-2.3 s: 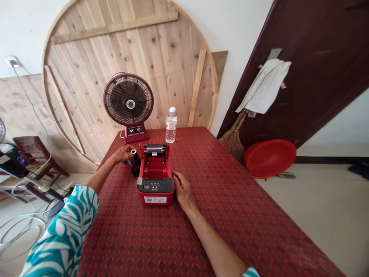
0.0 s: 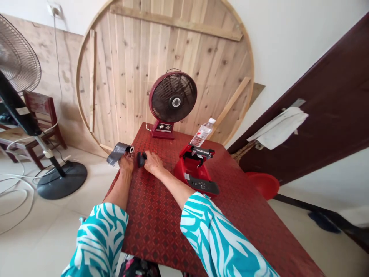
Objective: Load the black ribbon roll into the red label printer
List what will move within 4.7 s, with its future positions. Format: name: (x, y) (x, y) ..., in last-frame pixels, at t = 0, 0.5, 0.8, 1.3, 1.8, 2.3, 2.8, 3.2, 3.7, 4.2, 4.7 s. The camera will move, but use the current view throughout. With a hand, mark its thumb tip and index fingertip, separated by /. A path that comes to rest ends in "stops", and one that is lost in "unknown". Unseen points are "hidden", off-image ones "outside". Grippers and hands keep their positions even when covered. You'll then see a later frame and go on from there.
black ribbon roll with white core: (125, 149) (129, 148) (129, 148) (172, 160) (201, 169) (191, 170) (207, 174) (206, 175) hidden hidden hidden
black ribbon roll with white core: (142, 159) (160, 160) (159, 161) (162, 159) (166, 157) stops
red label printer with black hinged lid: (196, 172) (196, 172) (196, 172) (196, 172) (196, 172) (196, 172) (196, 172) (204, 175) (215, 180) (214, 179) (220, 181)
left hand: (124, 150)/(126, 149) (125, 148)/(128, 146) (125, 144)/(130, 144) (174, 158)/(173, 150) (207, 172)/(209, 168) (196, 174)/(198, 173) (209, 189)/(211, 185) (207, 192)/(211, 187) (204, 190)/(208, 183) (191, 177)/(194, 173) (192, 172)/(187, 165)
right hand: (147, 160)/(145, 155) (158, 158)/(154, 156) (153, 153)/(153, 150) (232, 166)/(225, 159) (222, 182)/(215, 177) (220, 181)/(213, 177) (226, 169)/(220, 162) (227, 146)/(218, 141) (230, 183)/(218, 170) (230, 185)/(217, 174) (223, 178)/(213, 171)

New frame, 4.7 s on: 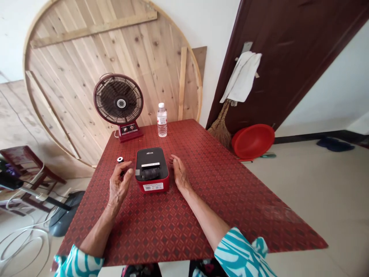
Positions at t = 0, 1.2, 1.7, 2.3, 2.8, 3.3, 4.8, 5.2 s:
black ribbon roll with white core: hidden hidden hidden hidden (151, 166) (149, 165) (126, 148) (131, 157)
left hand: (130, 170)/(131, 164) (135, 173)/(134, 165) (135, 167)/(134, 167) (139, 171)/(136, 167) (139, 172)/(136, 167) (150, 166)/(155, 165) (127, 146)/(124, 140) (134, 157)/(131, 151)
right hand: (175, 160)/(170, 156) (155, 190)/(147, 181) (153, 193)/(147, 183) (152, 193)/(147, 183) (171, 172)/(165, 161) (176, 161)/(171, 157) (173, 162)/(168, 159) (172, 162)/(167, 159)

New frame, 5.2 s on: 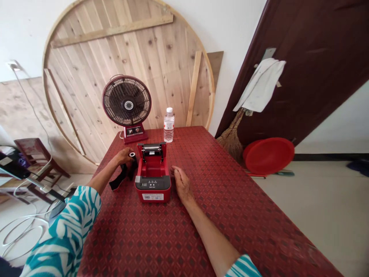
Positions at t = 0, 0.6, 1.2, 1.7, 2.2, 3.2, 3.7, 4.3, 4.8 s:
black ribbon roll with white core: (124, 169) (119, 170) (159, 170) (158, 173) (154, 178) hidden hidden hidden hidden
left hand: (136, 160)/(134, 154) (124, 169)/(123, 163) (152, 170)/(159, 168) (155, 169)/(160, 168) (152, 184)/(156, 182) (150, 188)/(154, 187) (136, 180)/(143, 176) (132, 174)/(134, 168) (137, 178)/(137, 170)
right hand: (175, 171)/(170, 167) (175, 171)/(170, 167) (174, 171)/(168, 168) (176, 169)/(171, 164) (165, 140)/(159, 138) (168, 174)/(159, 166) (169, 178)/(159, 170) (181, 171)/(177, 164) (177, 170)/(173, 166)

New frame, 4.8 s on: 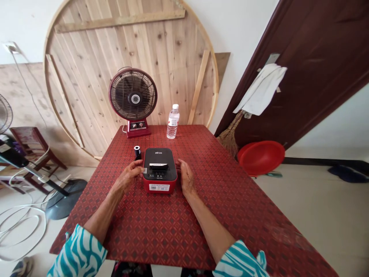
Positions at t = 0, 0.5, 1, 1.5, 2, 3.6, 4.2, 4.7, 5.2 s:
black ribbon roll with white core: (138, 152) (138, 152) (138, 152) (138, 152) (138, 152) hidden (141, 151) (159, 163) (161, 166)
black ribbon roll with white core: hidden (159, 166) (159, 166) (159, 163) (160, 160) (139, 154) (132, 156) stops
left hand: (144, 169)/(143, 162) (146, 170)/(145, 163) (157, 161)/(159, 158) (159, 167)/(164, 166) (161, 164)/(166, 159) (138, 151)/(138, 150) (138, 147)/(138, 137) (161, 166)/(165, 163) (165, 164)/(166, 165)

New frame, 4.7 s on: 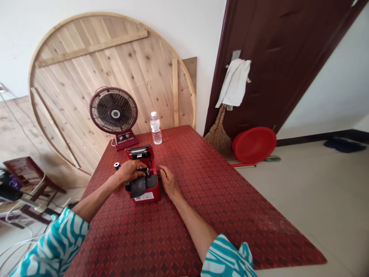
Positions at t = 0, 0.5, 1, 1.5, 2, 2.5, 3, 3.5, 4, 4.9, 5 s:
red label printer with black hinged lid: (145, 176) (145, 176) (145, 176) (139, 179) (137, 180) (139, 179) (143, 178) stops
left hand: (144, 174)/(148, 171) (145, 172)/(148, 173) (142, 190)/(145, 184) (142, 195)/(142, 189) (136, 192)/(136, 179) (130, 187)/(133, 178) (128, 179)/(127, 177) (127, 181)/(128, 176) (128, 182)/(129, 176) (141, 171)/(146, 171) (142, 172)/(146, 173)
right hand: (161, 170)/(157, 167) (161, 170)/(157, 167) (163, 167)/(160, 163) (148, 146)/(145, 143) (153, 177)/(146, 169) (156, 179)/(147, 172) (166, 170)/(163, 165) (163, 170)/(160, 167) stops

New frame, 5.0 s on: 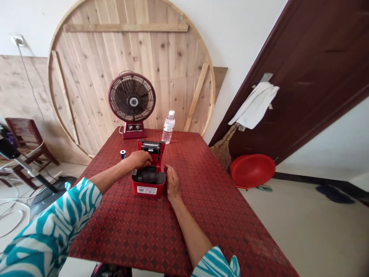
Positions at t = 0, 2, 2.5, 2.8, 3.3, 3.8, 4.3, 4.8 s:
black ribbon roll with white core: (148, 165) (134, 151) stops
black ribbon roll with white core: (123, 155) (123, 155) (122, 156) (121, 154) (149, 165) (150, 168) (144, 169) (141, 170)
left hand: (148, 165)/(152, 166) (133, 148)/(133, 144) (123, 160)/(124, 153) (125, 154)/(129, 152) (148, 167)/(153, 165) (152, 165)/(153, 166) (147, 177)/(150, 174) (150, 180)/(150, 179)

